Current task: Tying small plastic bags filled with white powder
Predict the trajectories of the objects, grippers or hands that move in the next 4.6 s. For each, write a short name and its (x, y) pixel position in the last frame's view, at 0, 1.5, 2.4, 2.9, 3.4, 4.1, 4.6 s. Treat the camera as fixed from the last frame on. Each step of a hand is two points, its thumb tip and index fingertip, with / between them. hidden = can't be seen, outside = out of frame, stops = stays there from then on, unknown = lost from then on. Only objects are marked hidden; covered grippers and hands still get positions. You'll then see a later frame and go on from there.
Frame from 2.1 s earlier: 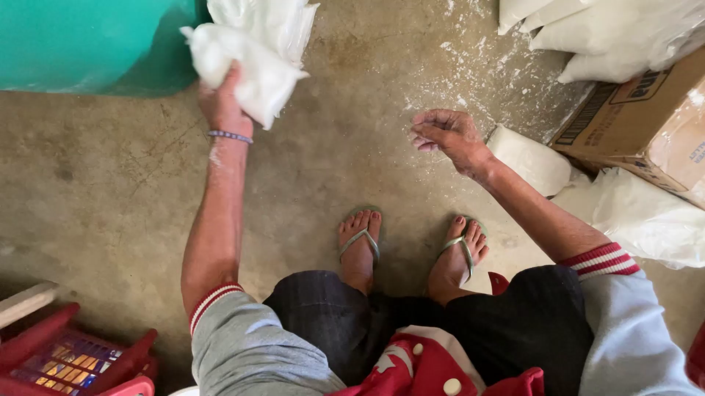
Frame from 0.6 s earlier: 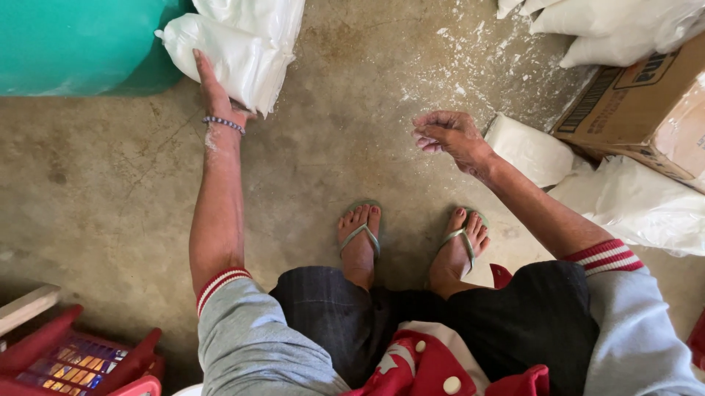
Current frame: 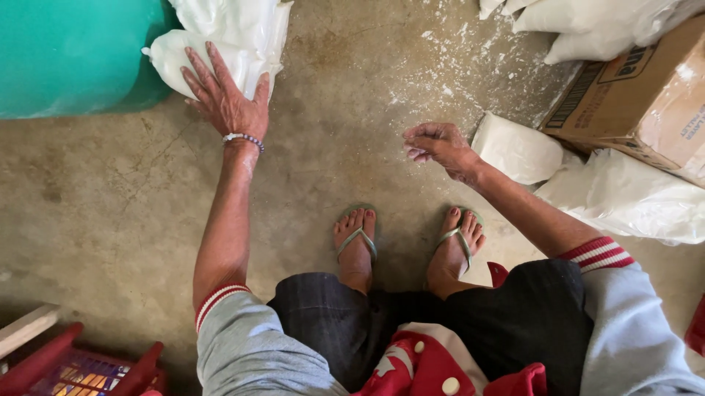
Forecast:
small plastic bag of white powder: (518, 150) (539, 149) (514, 129) (504, 124) (489, 98) (465, 119) (447, 110)
left hand: (268, 76)/(207, 47) (300, 78)/(278, 35) (357, 92)/(367, 89) (383, 118)/(393, 116) (448, 128)/(452, 83) (446, 139)/(446, 94) (428, 102)/(427, 98)
right hand: (409, 139)/(406, 139) (525, 180)/(544, 124) (526, 158)/(534, 147) (515, 149)/(516, 153) (474, 104)/(471, 111) (438, 110)/(434, 113) (441, 98)/(445, 73)

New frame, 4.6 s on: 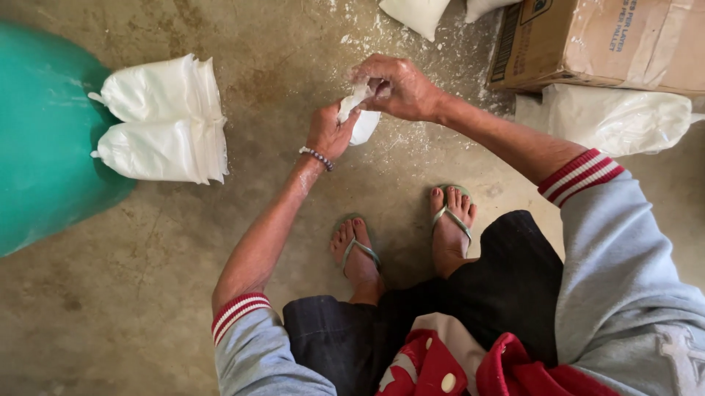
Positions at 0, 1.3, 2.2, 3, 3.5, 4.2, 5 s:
left hand: (357, 108)/(357, 104) (350, 113)/(347, 115) (338, 95)/(338, 95) (338, 83)/(337, 87) (340, 88)/(337, 94) (347, 92)/(341, 95) (338, 92)/(340, 104)
right hand: (358, 106)/(351, 83) (347, 85)/(343, 81) (344, 86)/(342, 86) (346, 77)/(351, 94) (383, 70)/(365, 63) (355, 83)/(347, 94) (354, 90)/(366, 98)

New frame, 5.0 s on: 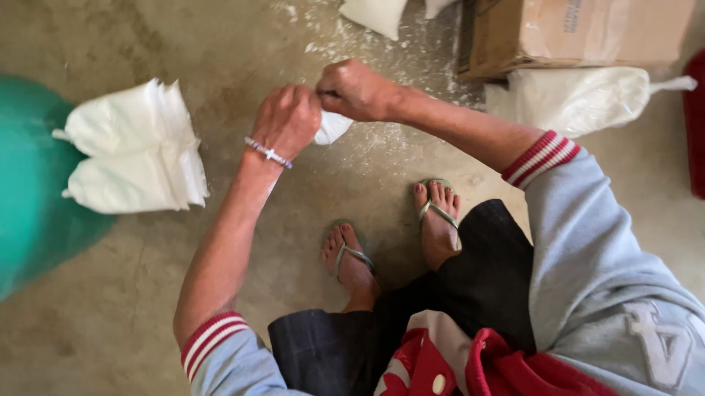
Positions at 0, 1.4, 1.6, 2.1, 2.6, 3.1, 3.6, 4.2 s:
left hand: (303, 102)/(307, 113) (325, 117)/(311, 113) (326, 110)/(311, 113) (311, 109)/(314, 121) (314, 106)/(313, 112) (305, 108)/(310, 122) (311, 109)/(313, 113) (316, 118)/(316, 111)
right hand: (318, 98)/(331, 104) (324, 102)/(329, 116) (321, 105)/(327, 116) (323, 103)/(324, 111) (324, 106)/(324, 111) (327, 101)/(328, 116) (325, 103)/(325, 112) (326, 111)/(324, 116)

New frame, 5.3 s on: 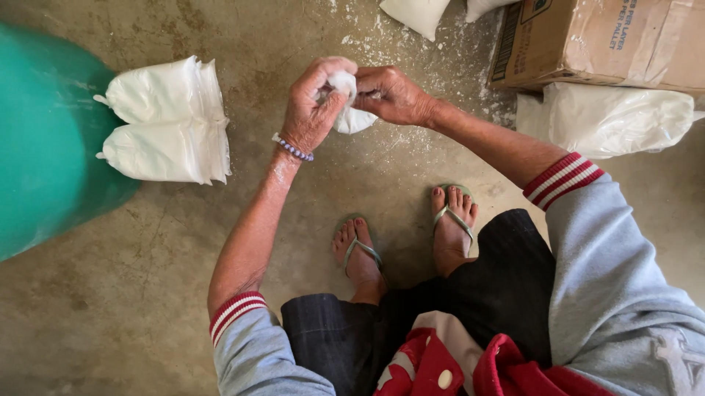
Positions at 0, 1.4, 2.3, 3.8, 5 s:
small plastic bag of white powder: (351, 110) (348, 106) (348, 93) (363, 88) (344, 115)
left hand: (344, 88)/(351, 70) (296, 61)/(301, 77) (350, 132)/(324, 85) (381, 86)/(365, 83) (320, 112)/(316, 126)
right hand: (348, 103)/(342, 103) (357, 76)/(353, 74) (373, 66)/(371, 63) (340, 132)/(328, 75) (327, 123)/(320, 100)

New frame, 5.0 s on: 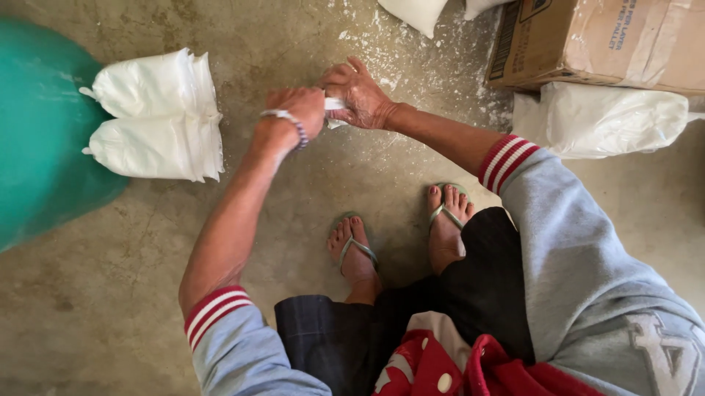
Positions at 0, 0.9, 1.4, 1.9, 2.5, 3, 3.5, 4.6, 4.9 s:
small plastic bag of white powder: (339, 111) (278, 95) (348, 91) (348, 109) (349, 104) (342, 104) stops
left hand: (315, 107)/(311, 122) (351, 162)/(349, 174) (345, 103)/(349, 113) (343, 82)/(340, 74) (353, 103)/(347, 88) (343, 97)/(336, 88) (335, 102)/(325, 78) (338, 109)/(339, 103) (335, 107)/(328, 121)
right hand: (322, 120)/(315, 96) (303, 130)/(316, 133) (354, 127)/(345, 125) (349, 76)/(348, 79) (356, 99)/(349, 102) (341, 90)/(338, 97) (338, 95)/(338, 97) (342, 105)/(337, 102) (337, 105)/(341, 104)

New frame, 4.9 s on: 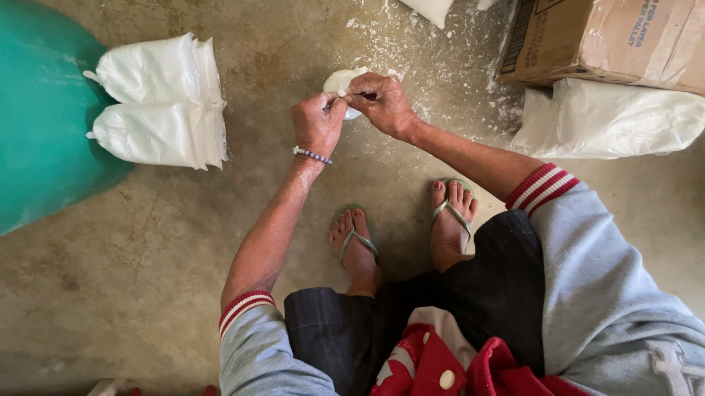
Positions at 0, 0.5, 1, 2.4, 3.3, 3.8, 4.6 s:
small plastic bag of white powder: (347, 92) (347, 99) (367, 138) (359, 108) (358, 117) (362, 128) (356, 130)
left hand: (340, 100)/(333, 114) (337, 100)/(332, 107) (323, 116)/(322, 118) (376, 123)/(365, 111) (362, 118)/(341, 95) (331, 94)/(327, 64) (359, 114)/(342, 102)
right hand: (343, 98)/(346, 98) (338, 109)/(333, 88) (337, 126)/(348, 126) (359, 129)/(350, 82) (353, 123)/(343, 100) (355, 139)/(347, 116) (350, 135)/(339, 116)

